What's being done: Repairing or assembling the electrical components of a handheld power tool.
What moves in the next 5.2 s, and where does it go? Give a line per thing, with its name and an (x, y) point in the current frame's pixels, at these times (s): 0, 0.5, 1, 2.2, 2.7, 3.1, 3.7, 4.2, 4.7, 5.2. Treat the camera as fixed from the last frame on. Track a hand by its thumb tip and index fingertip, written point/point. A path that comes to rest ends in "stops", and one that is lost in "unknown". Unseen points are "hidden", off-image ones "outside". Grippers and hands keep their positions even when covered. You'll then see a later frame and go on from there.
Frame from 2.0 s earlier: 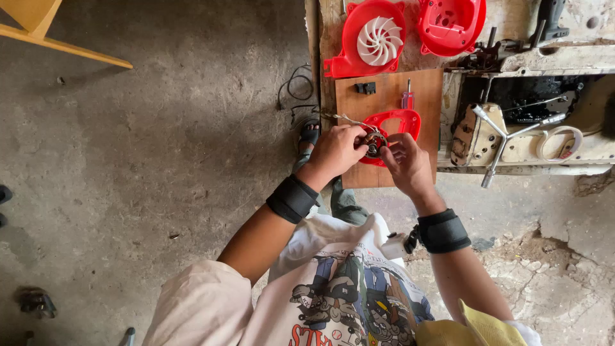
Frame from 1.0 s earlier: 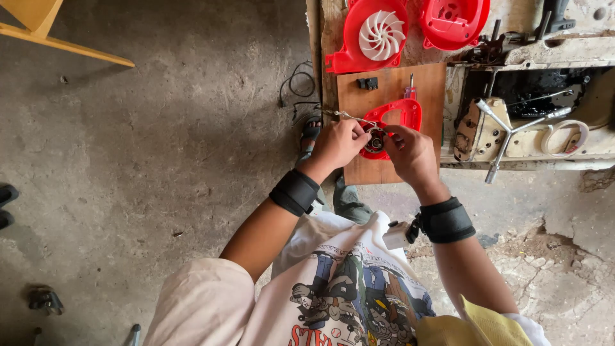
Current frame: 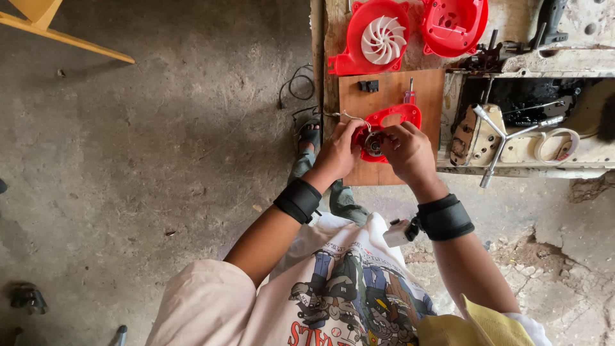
left hand: (359, 147)/(363, 124) (372, 145)/(365, 123) (370, 142)/(364, 121) (374, 113)/(377, 102) (369, 127)/(357, 121) (368, 138)/(356, 123) (370, 140)/(358, 124) (369, 128)/(357, 133) (372, 125)/(367, 117) (372, 126)/(369, 118)
right hand: (385, 141)/(384, 132) (389, 142)/(390, 137) (385, 141)/(392, 144) (385, 139)/(388, 136) (383, 137)/(389, 147) (384, 140)/(399, 134) (385, 144)/(395, 145) (383, 139)/(394, 141) (386, 137)/(391, 136) (388, 131)/(393, 128)

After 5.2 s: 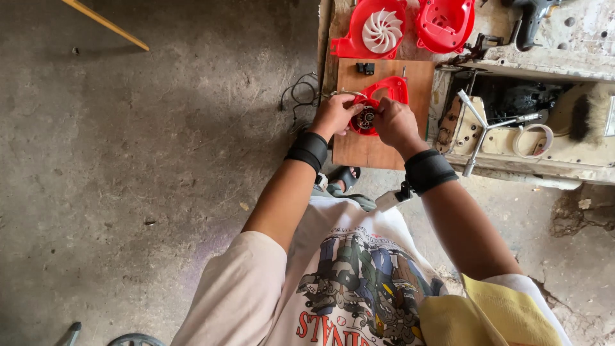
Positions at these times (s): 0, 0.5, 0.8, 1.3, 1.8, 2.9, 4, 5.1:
red plastic motor housing with handle and motor: (377, 106) (374, 109) (375, 109) (378, 110) (371, 107) (371, 114) (373, 121) (366, 127)
black power cord with white wire ends: (308, 99) (308, 99) (308, 99) (308, 99) (308, 99) (297, 95) (327, 77) (327, 68)
left hand: (362, 106)/(360, 100) (364, 111)/(359, 102) (362, 120)/(359, 109) (361, 121)/(361, 104) (354, 126)/(353, 103) (340, 91)/(346, 105) (391, 90)/(391, 85) (367, 103)/(375, 88)
right hand: (377, 115)/(382, 113) (374, 118)/(378, 113) (377, 122)/(384, 119) (376, 124)/(385, 126) (373, 123)/(379, 124) (371, 131)/(380, 130) (370, 133)/(379, 130) (383, 95)/(384, 89)

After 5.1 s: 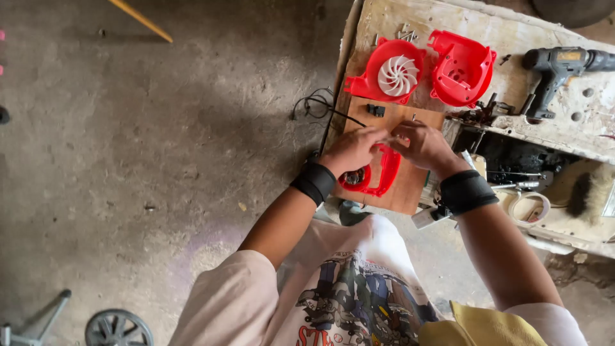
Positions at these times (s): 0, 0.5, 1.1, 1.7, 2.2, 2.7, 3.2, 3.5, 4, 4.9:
red plastic motor housing with handle and motor: (371, 170) (379, 173) (373, 182) (374, 177) (371, 163) (365, 172) (370, 164) (373, 156) (376, 160) (374, 151)
black power cord with white wire ends: (342, 114) (356, 133) (354, 136) (326, 124) (326, 124) (326, 124) (326, 124) (326, 124) (341, 147) (324, 161)
left hand: (375, 148)/(385, 135) (367, 190)/(360, 147) (356, 181)/(352, 153) (355, 185)/(338, 178) (346, 168)/(339, 167) (343, 165)/(346, 126) (351, 151)/(348, 148) (349, 147)/(349, 150) (340, 191)/(336, 180) (330, 163)/(329, 152)
right hand: (391, 143)/(393, 137) (389, 142)/(386, 136) (400, 155)/(398, 148) (393, 192)/(407, 182) (397, 169)/(395, 166) (382, 163)/(383, 147) (409, 164)/(410, 162) (397, 168)/(397, 162) (400, 164)/(403, 148) (402, 167)/(405, 146)

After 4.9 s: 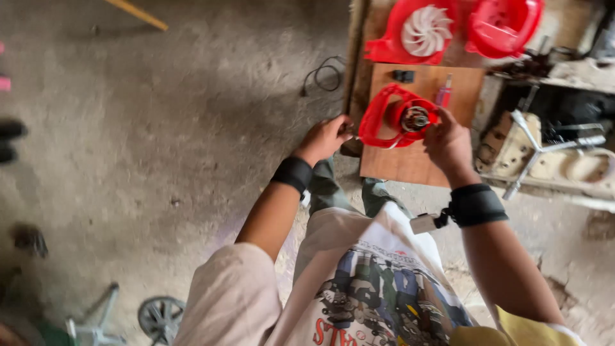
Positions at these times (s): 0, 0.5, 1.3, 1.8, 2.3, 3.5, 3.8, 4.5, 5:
red plastic motor housing with handle and motor: (399, 117) (398, 99) (478, 97) (492, 105) (506, 114) (426, 156) (423, 149) (444, 144) (444, 144)
black power cord with white wire ends: (346, 130) (297, 135) (254, 118) (273, 100) (233, 99) (398, 129) (430, 124) (429, 118) (451, 131)
left hand: (351, 135)/(349, 124) (343, 116)/(338, 112) (273, 114)/(269, 112) (245, 93)/(242, 90) (195, 76)/(188, 79) (328, 119)/(316, 125) (345, 121)/(336, 119) (340, 118)/(346, 116) (394, 155)/(390, 150)
right hand: (431, 133)/(433, 110) (433, 111)/(428, 104) (519, 119)/(509, 119) unknown

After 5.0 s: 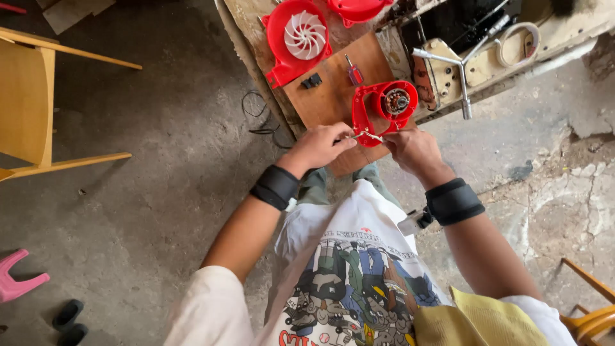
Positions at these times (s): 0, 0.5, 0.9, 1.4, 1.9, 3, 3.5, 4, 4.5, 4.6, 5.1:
red plastic motor housing with handle and motor: (383, 111) (383, 111) (380, 108) (383, 100) (387, 103) (371, 106) (356, 112) stops
black power cord with white wire ends: (341, 139) (347, 128) (353, 123) (312, 133) (312, 129) (298, 147) (320, 145) (319, 151) stops
small black switch: (311, 82) (311, 82) (311, 82) (311, 82) (311, 82) (311, 82) (311, 82) (311, 82) (313, 87) (313, 87) (313, 115)
left hand: (352, 142)/(348, 137) (358, 127)/(346, 109) (354, 108)/(354, 87) (363, 137)/(357, 129) (369, 129)/(367, 130) (356, 133)/(335, 117) (350, 136)/(328, 126) (323, 130)/(310, 117) (318, 98)/(308, 73) (319, 97)/(311, 76) (322, 120)/(317, 106)
right hand: (386, 142)/(386, 141) (382, 145)/(386, 143) (386, 136)/(392, 135) (393, 131)/(396, 125) (396, 126)/(404, 124) (392, 122)/(392, 117) (381, 123)/(383, 118) (387, 127)/(388, 119) (403, 131)/(405, 122) (404, 131)/(405, 122) (398, 126)/(398, 114)

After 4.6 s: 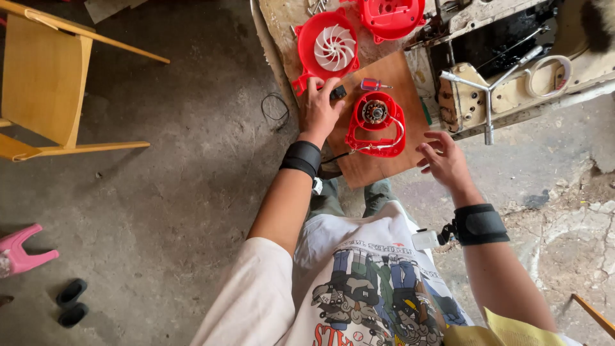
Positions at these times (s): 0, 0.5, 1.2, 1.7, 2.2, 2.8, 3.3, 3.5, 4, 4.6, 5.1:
black power cord with white wire ends: (336, 158) (336, 158) (336, 158) (336, 158) (336, 158) (344, 149) (356, 148) (353, 147) (345, 150) (352, 152) (349, 153)
small black switch: (337, 93) (337, 119) (381, 145) (382, 147) (385, 147) (406, 147) (407, 148) (404, 147) (380, 143) stops
left hand: (341, 104)/(336, 82) (343, 125)/(340, 111) (374, 150)/(376, 134) (374, 149)/(373, 146) (379, 147)/(375, 149) (352, 153)/(349, 143) (358, 149)/(353, 146) (357, 147)/(354, 144) (351, 152)/(344, 148) (354, 153)/(352, 150) (358, 152)/(354, 146)
right hand: (422, 145)/(424, 136) (418, 138)/(419, 127) (387, 154)/(384, 147) (383, 158)/(385, 149) (392, 157)/(382, 145) (405, 157)/(406, 148) (405, 158)/(408, 149) (401, 157)/(404, 145) (378, 153)/(377, 138) (369, 147)/(370, 137) (368, 147)/(369, 143)

